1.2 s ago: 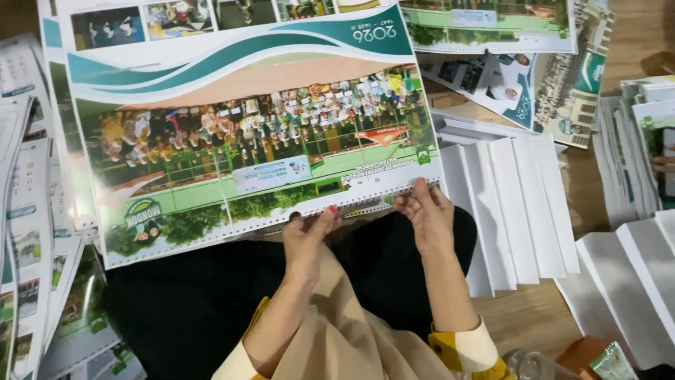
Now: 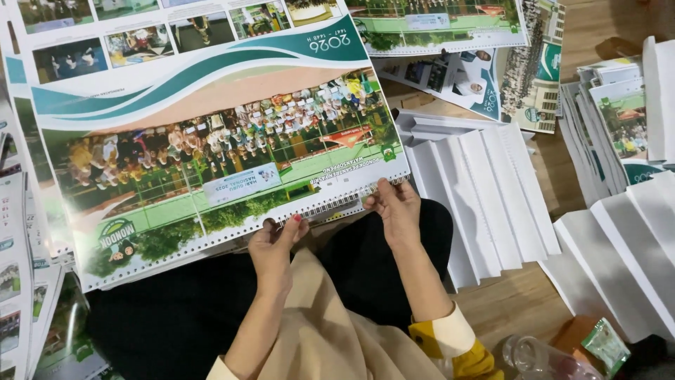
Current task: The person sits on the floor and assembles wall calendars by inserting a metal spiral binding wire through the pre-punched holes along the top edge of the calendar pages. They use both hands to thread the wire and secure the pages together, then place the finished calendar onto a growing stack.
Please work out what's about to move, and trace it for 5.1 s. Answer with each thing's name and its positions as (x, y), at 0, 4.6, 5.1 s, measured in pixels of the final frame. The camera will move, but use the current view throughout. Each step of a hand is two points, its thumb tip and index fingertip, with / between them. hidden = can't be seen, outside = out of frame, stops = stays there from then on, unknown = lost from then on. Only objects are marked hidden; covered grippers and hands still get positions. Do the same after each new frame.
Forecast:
2026 wall calendar with wire binding: (206, 121) (306, 143) (306, 143)
white accordion-folded paper sheet: (622, 259) outside outside
right hand: (380, 181)/(383, 183) outside outside

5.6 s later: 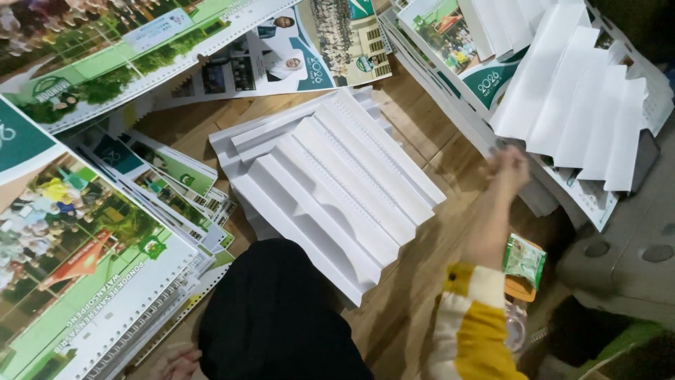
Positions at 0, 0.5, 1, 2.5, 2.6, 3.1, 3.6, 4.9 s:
2026 wall calendar with wire binding: (79, 248) (79, 248) (79, 248) (79, 248) (79, 248) outside outside outside
left hand: (193, 363)/(197, 347) (183, 365)/(194, 359) outside outside outside outside outside outside
right hand: (509, 148)/(508, 149) (423, 209)/(423, 212) (349, 194)/(361, 185) outside outside outside outside outside

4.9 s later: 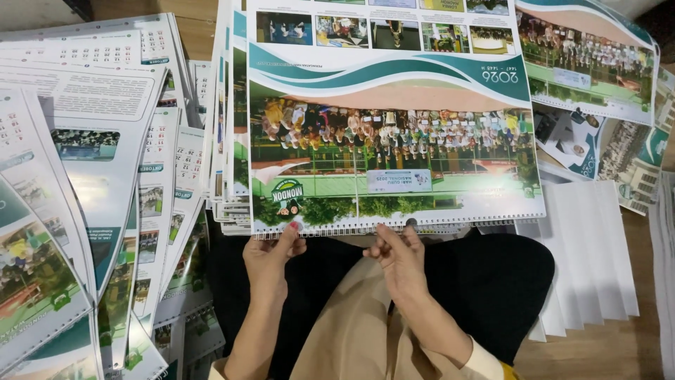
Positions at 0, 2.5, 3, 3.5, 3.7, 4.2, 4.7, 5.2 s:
2026 wall calendar with wire binding: (390, 103) hidden (210, 313) (210, 313) (210, 313) (210, 313) hidden hidden
2026 calendar pages with punched holes: hidden (383, 81) (383, 81) (389, 70) (394, 67) (378, 80) stops
right hand: (380, 226)/(393, 239) (571, 213)/(571, 208) (497, 198)/(497, 185) (536, 176)/(531, 177) (542, 178)/(535, 176) (561, 191)/(571, 182) (536, 202)/(541, 188) (570, 184)/(566, 165)

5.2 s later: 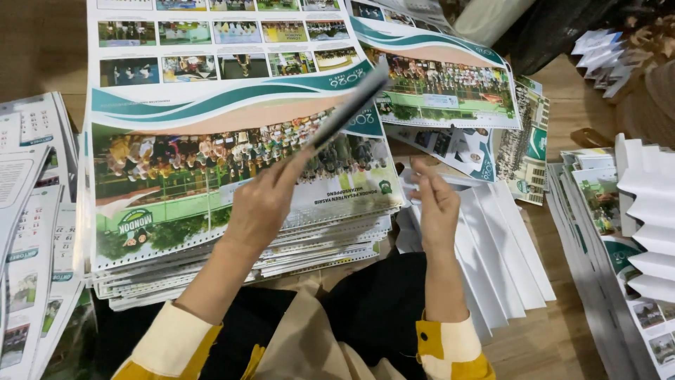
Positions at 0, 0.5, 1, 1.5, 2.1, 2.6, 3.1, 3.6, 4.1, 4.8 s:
2026 calendar pages with punched holes: (232, 106) (240, 112) (233, 105) (231, 104) (241, 111) (236, 108) (217, 93) (251, 136) (257, 119) (260, 109)
left hand: (289, 178)/(311, 154) (323, 221)/(329, 209) (308, 180)/(328, 169) (319, 167)/(323, 162) (339, 206)/(343, 200) (345, 204)/(346, 189) (310, 117)/(325, 101) (338, 280)/(382, 257) (110, 257)/(92, 256) (115, 130)/(102, 120)
right hand: (421, 181)/(416, 164) (411, 185)/(413, 180) (405, 202)/(404, 195) (417, 179)/(411, 178) (414, 179)/(413, 174) (406, 176)/(413, 164) (421, 199)/(416, 192) (408, 209)/(397, 199) (393, 180)/(398, 167) (386, 111)/(390, 99)

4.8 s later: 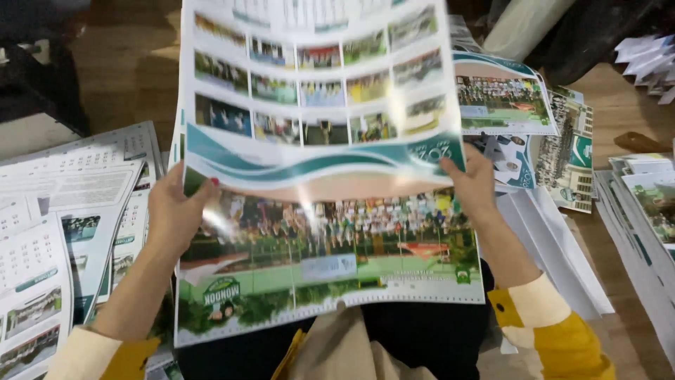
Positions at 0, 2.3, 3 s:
2026 calendar pages with punched holes: (322, 153) (303, 177) (303, 177)
left hand: (218, 183)/(208, 175) (297, 254)/(300, 238) (387, 319)/(391, 309)
right hand: (438, 158)/(442, 147) (542, 295)/(557, 299) (449, 322)/(438, 308)

